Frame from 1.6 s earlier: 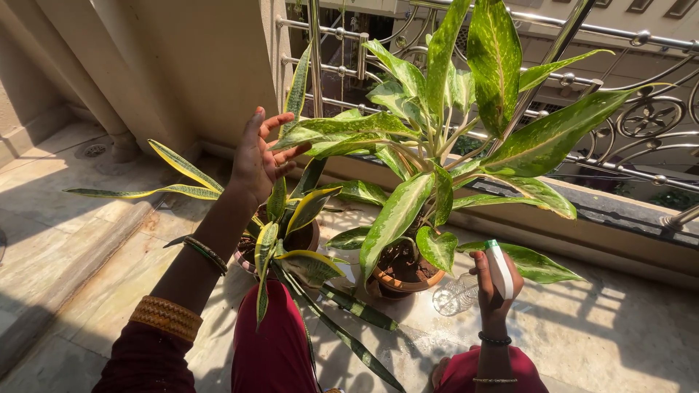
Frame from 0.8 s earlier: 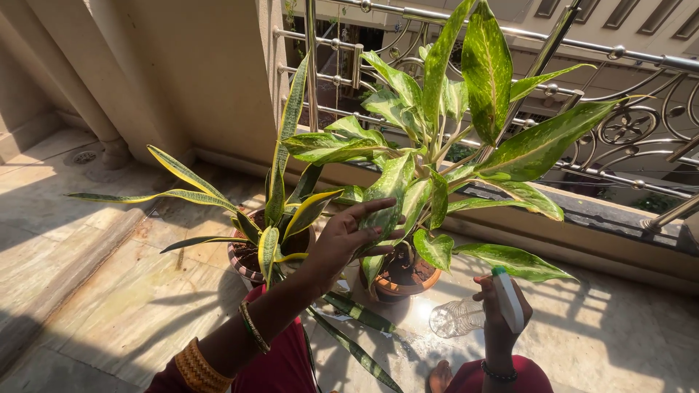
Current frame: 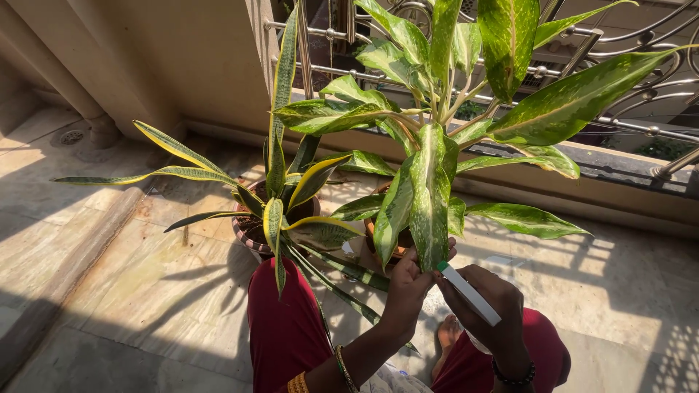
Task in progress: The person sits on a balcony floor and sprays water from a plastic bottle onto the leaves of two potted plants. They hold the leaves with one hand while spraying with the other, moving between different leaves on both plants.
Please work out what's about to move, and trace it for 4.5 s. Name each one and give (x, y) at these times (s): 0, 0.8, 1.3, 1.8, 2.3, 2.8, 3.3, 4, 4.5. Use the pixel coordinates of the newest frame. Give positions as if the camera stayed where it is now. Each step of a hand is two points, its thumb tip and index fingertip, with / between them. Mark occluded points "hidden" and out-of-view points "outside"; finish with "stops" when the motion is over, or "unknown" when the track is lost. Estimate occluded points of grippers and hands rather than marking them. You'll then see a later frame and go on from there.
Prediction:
clear plastic spray bottle with white and green nozzle: (472, 306) (473, 310) (473, 304) (473, 283) (469, 276) (456, 266) (462, 272) (465, 264) (464, 236)
left hand: (441, 267)/(444, 241) (443, 264)/(449, 234) (442, 267)/(447, 237) (437, 277)/(444, 251) (432, 278)/(439, 252) (419, 251)/(428, 223) (407, 268)/(415, 240) (416, 295)/(426, 258) (417, 297)/(432, 262)
right hand: (442, 283)/(449, 279) (442, 290)/(451, 288) (447, 277)/(457, 272) (449, 254)/(459, 251) (447, 246)/(455, 246) (458, 243)/(465, 242) (435, 258)/(439, 256) (436, 232)/(446, 236) (434, 207)/(449, 215)

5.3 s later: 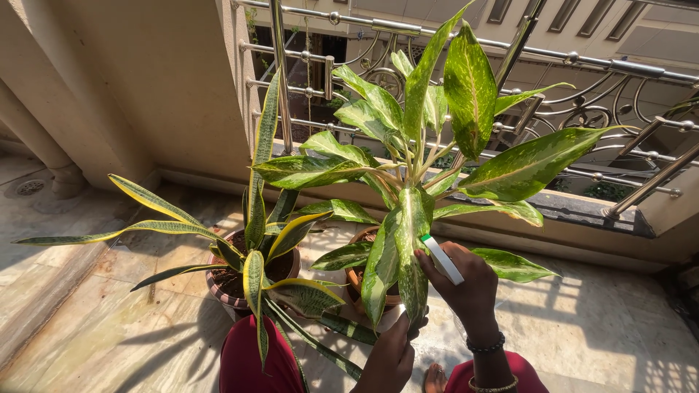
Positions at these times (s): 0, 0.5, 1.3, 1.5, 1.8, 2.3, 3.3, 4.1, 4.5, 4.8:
clear plastic spray bottle with white and green nozzle: (448, 277) (448, 282) (450, 293) (457, 299) (467, 310) (470, 313) (439, 320) (397, 338) (386, 343) (372, 341)
left hand: (407, 347)/(417, 308) (409, 344)/(419, 313) (410, 343)/(420, 312) (411, 342)/(420, 313) (401, 319)/(401, 290) (369, 301)/(379, 275) (360, 301)/(363, 283) (315, 303)/(303, 300) (305, 326)/(285, 322) (308, 336)/(291, 328)
right hand: (418, 254)/(435, 260) (419, 259)/(436, 266) (418, 270)/(439, 279) (426, 271)/(442, 278) (443, 278)/(455, 276) (465, 274)/(465, 269) (421, 294)/(429, 287) (372, 316)/(380, 314) (359, 320)/(365, 310) (349, 320)/(358, 313)

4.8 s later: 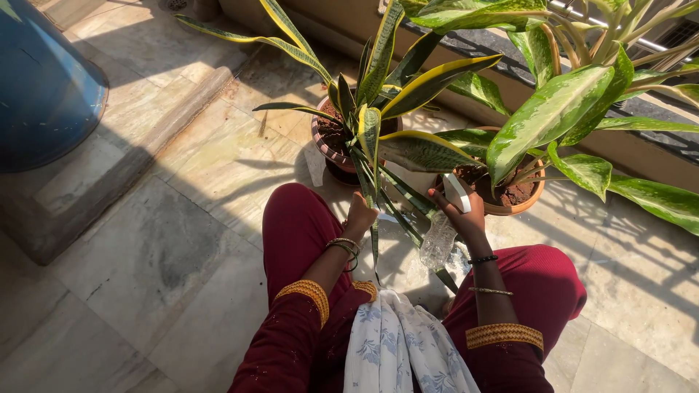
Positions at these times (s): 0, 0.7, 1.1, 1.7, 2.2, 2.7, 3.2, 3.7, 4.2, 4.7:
clear plastic spray bottle with white and green nozzle: (446, 221) (442, 247) (478, 242) (492, 251) (488, 250) (480, 248) (461, 256) (456, 258) (452, 257) (446, 254)
left hand: (376, 208)/(363, 196) (375, 214)/(375, 207) (388, 224)/(380, 199) (434, 228)/(433, 221) (432, 217)/(426, 206) (424, 212)/(422, 211) (423, 216)/(406, 207) (423, 219)/(402, 202) (423, 222)/(403, 203) (421, 225)/(401, 204)
right hand: (431, 194)/(441, 194) (414, 225)/(421, 216) (463, 207)/(478, 206) (479, 216)/(490, 215) (472, 219)/(483, 220) (460, 220)/(472, 217) (434, 228)/(443, 227) (428, 230)/(437, 232) (424, 227)/(434, 227) (417, 225)/(424, 222)

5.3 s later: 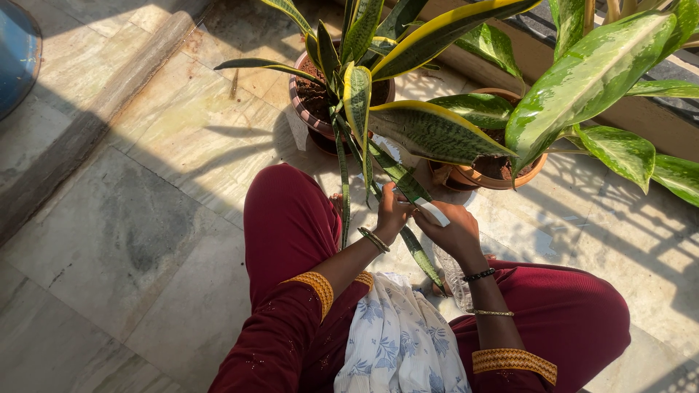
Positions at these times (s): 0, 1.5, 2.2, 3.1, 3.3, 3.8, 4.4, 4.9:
clear plastic spray bottle with white and green nozzle: (446, 247) (434, 243) (480, 260) (485, 276) (484, 275) (472, 262) (477, 255) (472, 262)
left hand: (417, 206)/(397, 184) (409, 204)/(397, 185) (414, 191)/(401, 186) (428, 190)/(392, 182) (426, 192)/(395, 183) (417, 196)/(405, 190) (404, 194)/(421, 195) (403, 198)/(411, 195)
right hand: (415, 216)/(421, 211) (401, 213)/(407, 201) (452, 221)/(457, 221) (452, 249)/(457, 247) (451, 248)/(458, 246) (442, 238)/(451, 234) (443, 230)/(448, 226) (439, 237)/(442, 222)

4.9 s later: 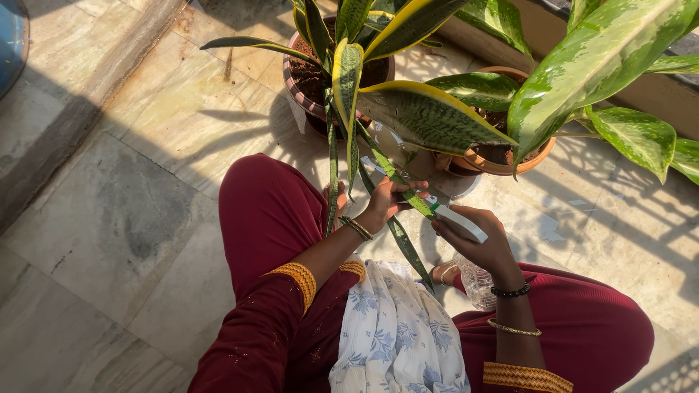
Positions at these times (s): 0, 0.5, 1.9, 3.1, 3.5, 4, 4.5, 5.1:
clear plastic spray bottle with white and green nozzle: (470, 253) (464, 220) (431, 220) (429, 221) (432, 222) (439, 225) (450, 235) (453, 240)
left hand: (401, 184)/(409, 181) (409, 189)/(400, 187) (409, 207)/(376, 182) (408, 207)/(393, 191) (409, 206)/(388, 179) (403, 193)/(389, 177) (403, 196)/(389, 185) (402, 199)/(389, 190)
right hand: (436, 226)/(439, 210) (436, 194)/(444, 185) (400, 208)/(407, 206) (400, 215)/(410, 207) (404, 216)/(410, 206) (412, 220)/(424, 218) (422, 228)/(430, 225) (426, 233)/(434, 228)

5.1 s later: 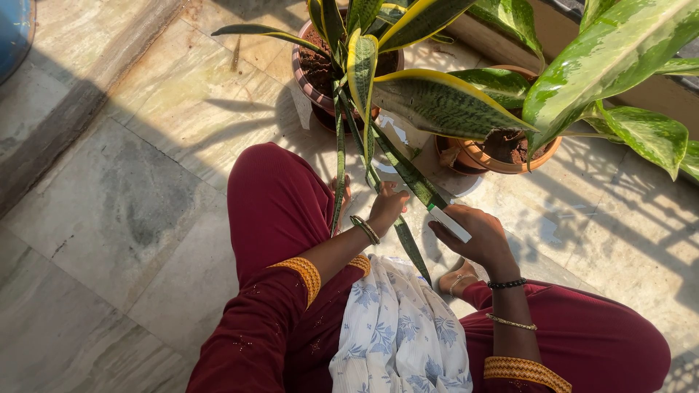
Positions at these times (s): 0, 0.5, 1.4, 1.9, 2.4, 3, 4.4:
clear plastic spray bottle with white and green nozzle: (459, 236) (445, 231) (451, 232) stops
left hand: (407, 194)/(395, 185) (380, 165)/(360, 172) (402, 174)/(383, 167) (402, 172)/(394, 173) stops
right hand: (432, 228)/(440, 223) (414, 227)/(428, 220) (421, 227)/(428, 219) stops

